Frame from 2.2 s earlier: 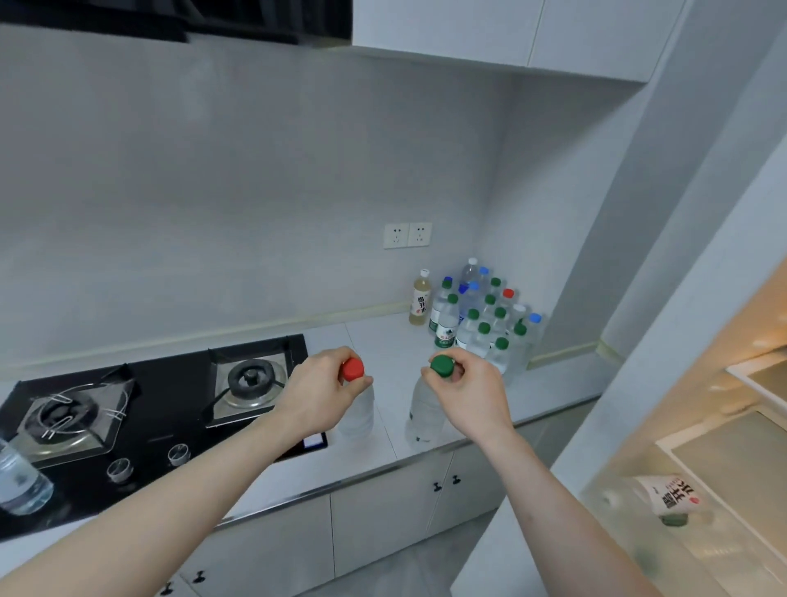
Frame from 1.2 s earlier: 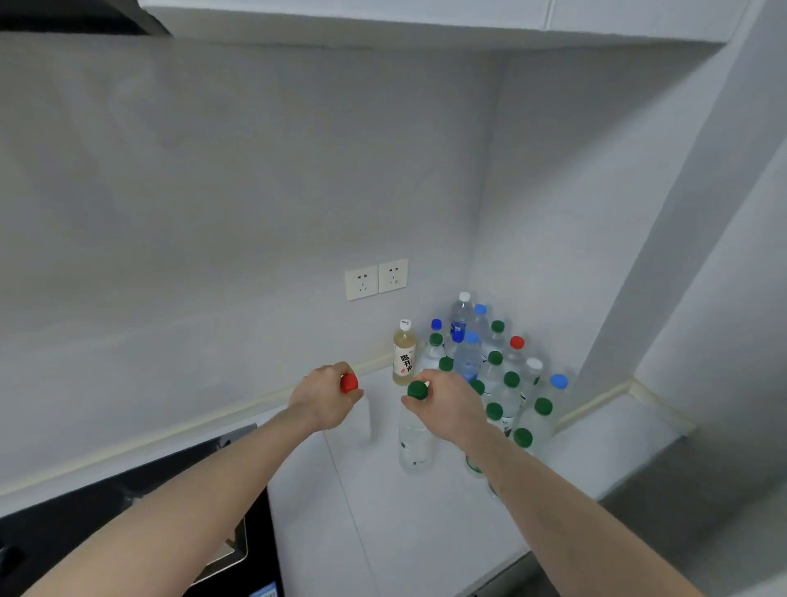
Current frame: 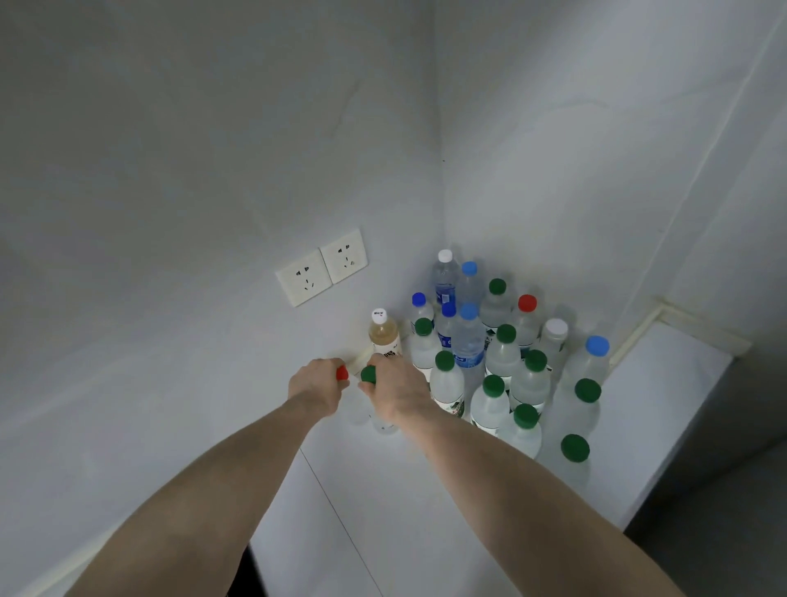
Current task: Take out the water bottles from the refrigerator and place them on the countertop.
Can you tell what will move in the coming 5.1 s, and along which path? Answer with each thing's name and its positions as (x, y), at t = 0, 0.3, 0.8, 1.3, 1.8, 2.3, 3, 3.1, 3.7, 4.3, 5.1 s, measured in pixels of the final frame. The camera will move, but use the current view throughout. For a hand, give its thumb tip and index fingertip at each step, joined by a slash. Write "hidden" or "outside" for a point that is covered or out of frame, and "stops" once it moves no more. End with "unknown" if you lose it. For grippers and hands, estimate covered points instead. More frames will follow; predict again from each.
clear bottle with red cap: (353, 399) (356, 396) (351, 381) stops
clear bottle with green cap: (381, 405) (383, 402) (379, 385) stops
left hand: (341, 374)/(341, 376) (345, 372)/(346, 361) (363, 430)/(379, 395) outside outside outside outside outside outside outside unknown
right hand: (362, 378)/(372, 368) (375, 378)/(379, 367) (431, 478)/(442, 427) outside unknown

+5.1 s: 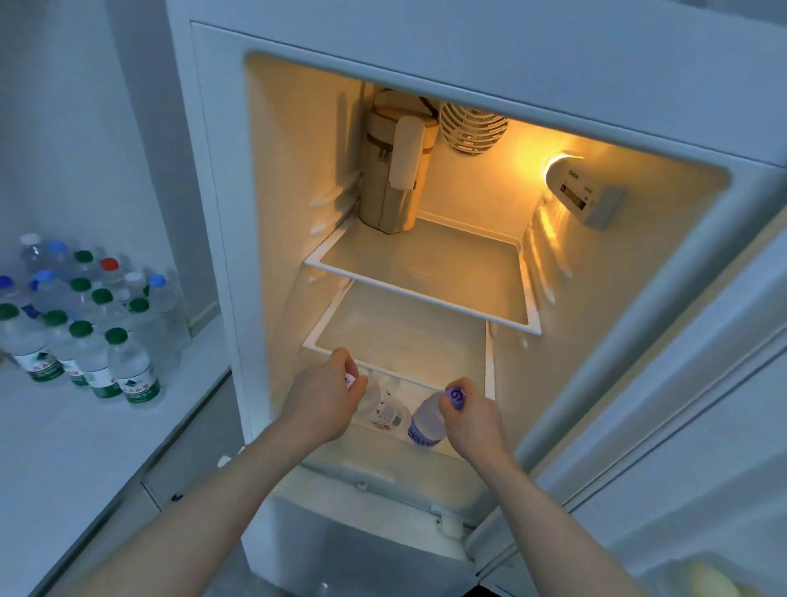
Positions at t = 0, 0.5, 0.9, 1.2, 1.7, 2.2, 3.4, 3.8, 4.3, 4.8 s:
white-capped bottle with red and white label: (379, 405) (339, 438) outside outside outside outside outside stops
purple Ganten water bottle: (432, 418) (406, 399) (231, 489) (48, 544) (4, 476) (2, 413) (18, 413) (21, 407) stops
left hand: (363, 369)/(352, 373) (322, 415)/(308, 425) (47, 580)/outside outside outside outside outside outside (34, 392)/(52, 368) (277, 438)/(293, 418)
right hand: (448, 396)/(448, 397) (433, 387)/(433, 378) (218, 461)/(213, 458) outside outside outside outside outside (127, 396)/(137, 360) (351, 435)/(356, 405)

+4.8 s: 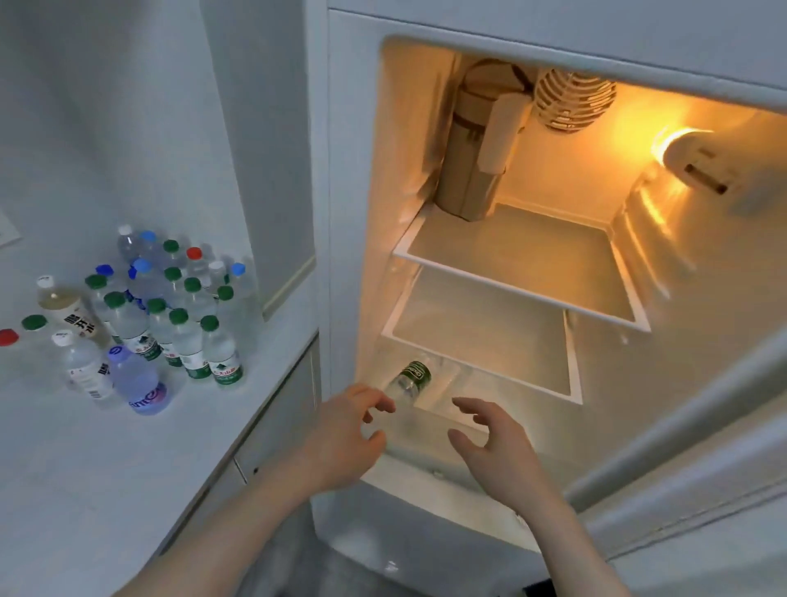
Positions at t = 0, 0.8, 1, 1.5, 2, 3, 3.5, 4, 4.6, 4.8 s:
white-capped bottle with dark green label: (408, 383) (408, 383) (413, 382) (412, 382) (409, 382) (434, 378) (444, 387) (456, 396) (451, 414) (379, 450)
unlabeled bottle with green cap: hidden hidden hidden hidden hidden (484, 395) (490, 390) (497, 397) (512, 404) (446, 433)
left hand: (382, 428)/(396, 410) (423, 388)/(407, 375) (411, 391)/(402, 387) (406, 403)/(403, 398) (396, 403)/(389, 407) (440, 380)/(447, 374) (447, 384)/(457, 375) (464, 383)/(476, 370) (497, 428)/(494, 405) (423, 468)/(409, 448)
right hand: (452, 429)/(454, 399) (452, 400)/(459, 396) (445, 406)/(442, 399) (452, 414)/(419, 400) (451, 431)/(451, 429) (479, 397)/(478, 389) (483, 383)/(487, 382) (506, 375)/(512, 371) (527, 389)/(539, 383) (458, 428)/(469, 422)

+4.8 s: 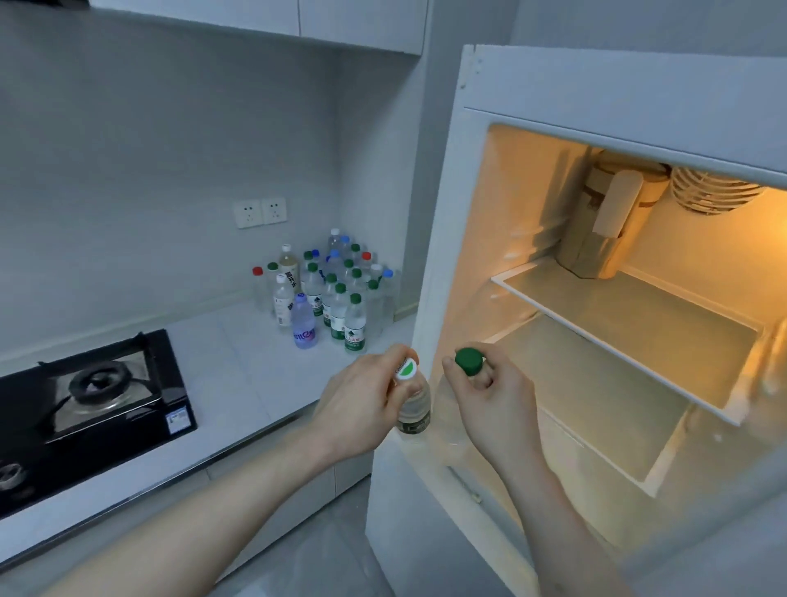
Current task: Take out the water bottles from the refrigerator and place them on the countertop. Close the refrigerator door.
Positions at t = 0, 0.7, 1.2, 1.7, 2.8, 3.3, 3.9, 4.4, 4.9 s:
white-capped bottle with dark green label: (412, 399) (198, 361) (197, 319) (219, 302) (232, 299) stops
unlabeled bottle with green cap: (457, 396) (251, 369) (238, 327) (248, 315) (243, 310) stops
left hand: (416, 376)/(413, 362) (188, 326)/(183, 318) (187, 285)/(183, 284) (211, 271)/(210, 268) (220, 262)/(227, 260) (208, 267)/(221, 264) (271, 342)/(287, 333) (346, 440)/(370, 419) (384, 531)/(414, 510)
right hand: (449, 362)/(459, 364) (222, 322)/(234, 319) (215, 289)/(224, 288) (232, 276)/(243, 277) (231, 276)/(240, 276) (242, 290)/(248, 276) (312, 356)/(326, 336) (442, 538)/(462, 497) outside

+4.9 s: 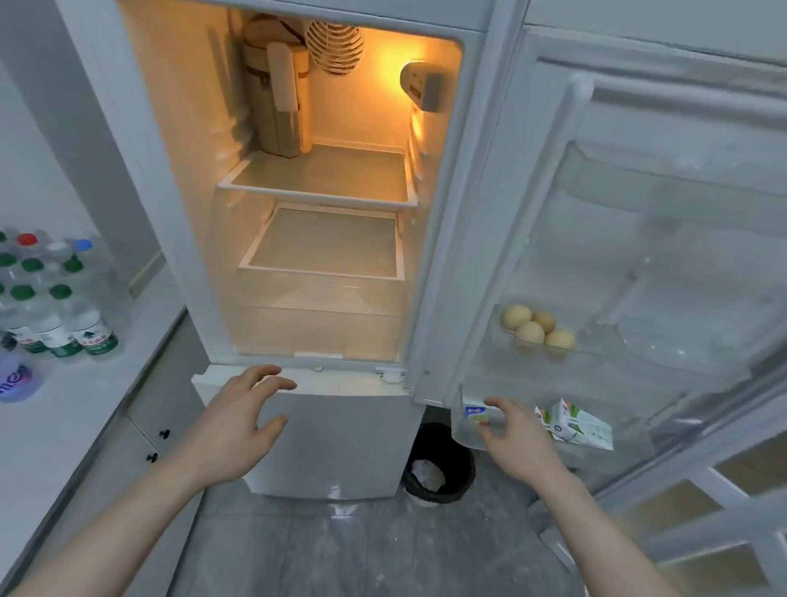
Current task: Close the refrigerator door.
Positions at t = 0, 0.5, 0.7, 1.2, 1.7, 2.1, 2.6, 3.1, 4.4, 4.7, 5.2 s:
white refrigerator door: (627, 265) (627, 265) (654, 282) (673, 332) (601, 395) (523, 388) (385, 347) (207, 307) (229, 205) (255, 208) (270, 205)
left hand: (282, 413)/(293, 383) (292, 456)/(303, 424) (278, 459)/(292, 425) (229, 484)/(248, 444) (171, 545)/(200, 498) (102, 567)/(133, 515) outside outside outside/(12, 243) (23, 232)/(35, 221) (47, 205)/(56, 204)
right hand: (484, 429)/(486, 404) (511, 455)/(507, 431) (506, 461)/(500, 435) (444, 495)/(451, 451) outside/(403, 533) (314, 588)/(320, 523) (174, 583)/(201, 521) outside/(29, 552) (201, 378)/(174, 356) (211, 340)/(190, 305) (234, 299)/(216, 241)

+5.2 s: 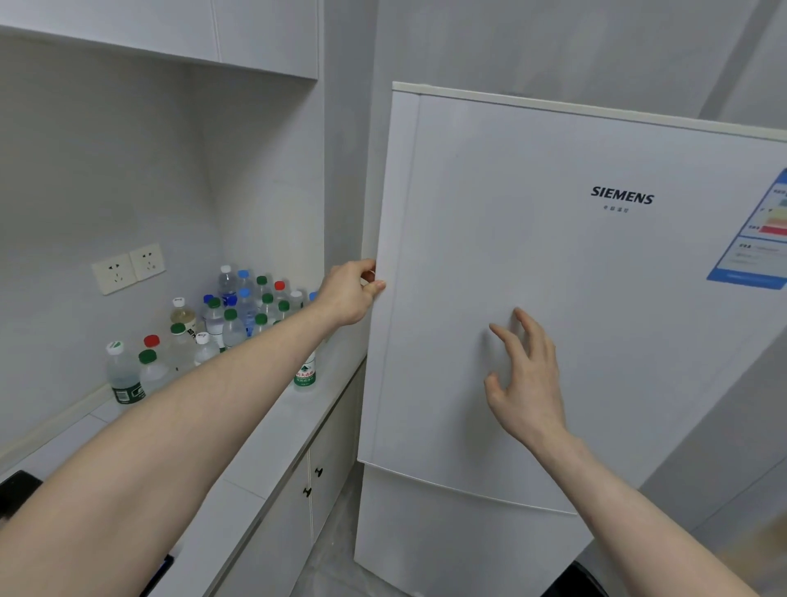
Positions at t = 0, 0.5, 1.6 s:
white refrigerator door: (547, 308) (556, 306) (570, 320)
left hand: (380, 280)/(380, 279) (401, 268)/(384, 247) (407, 323)/(422, 269)
right hand: (497, 379)/(495, 328) (512, 361)/(516, 299) (520, 367)/(534, 302)

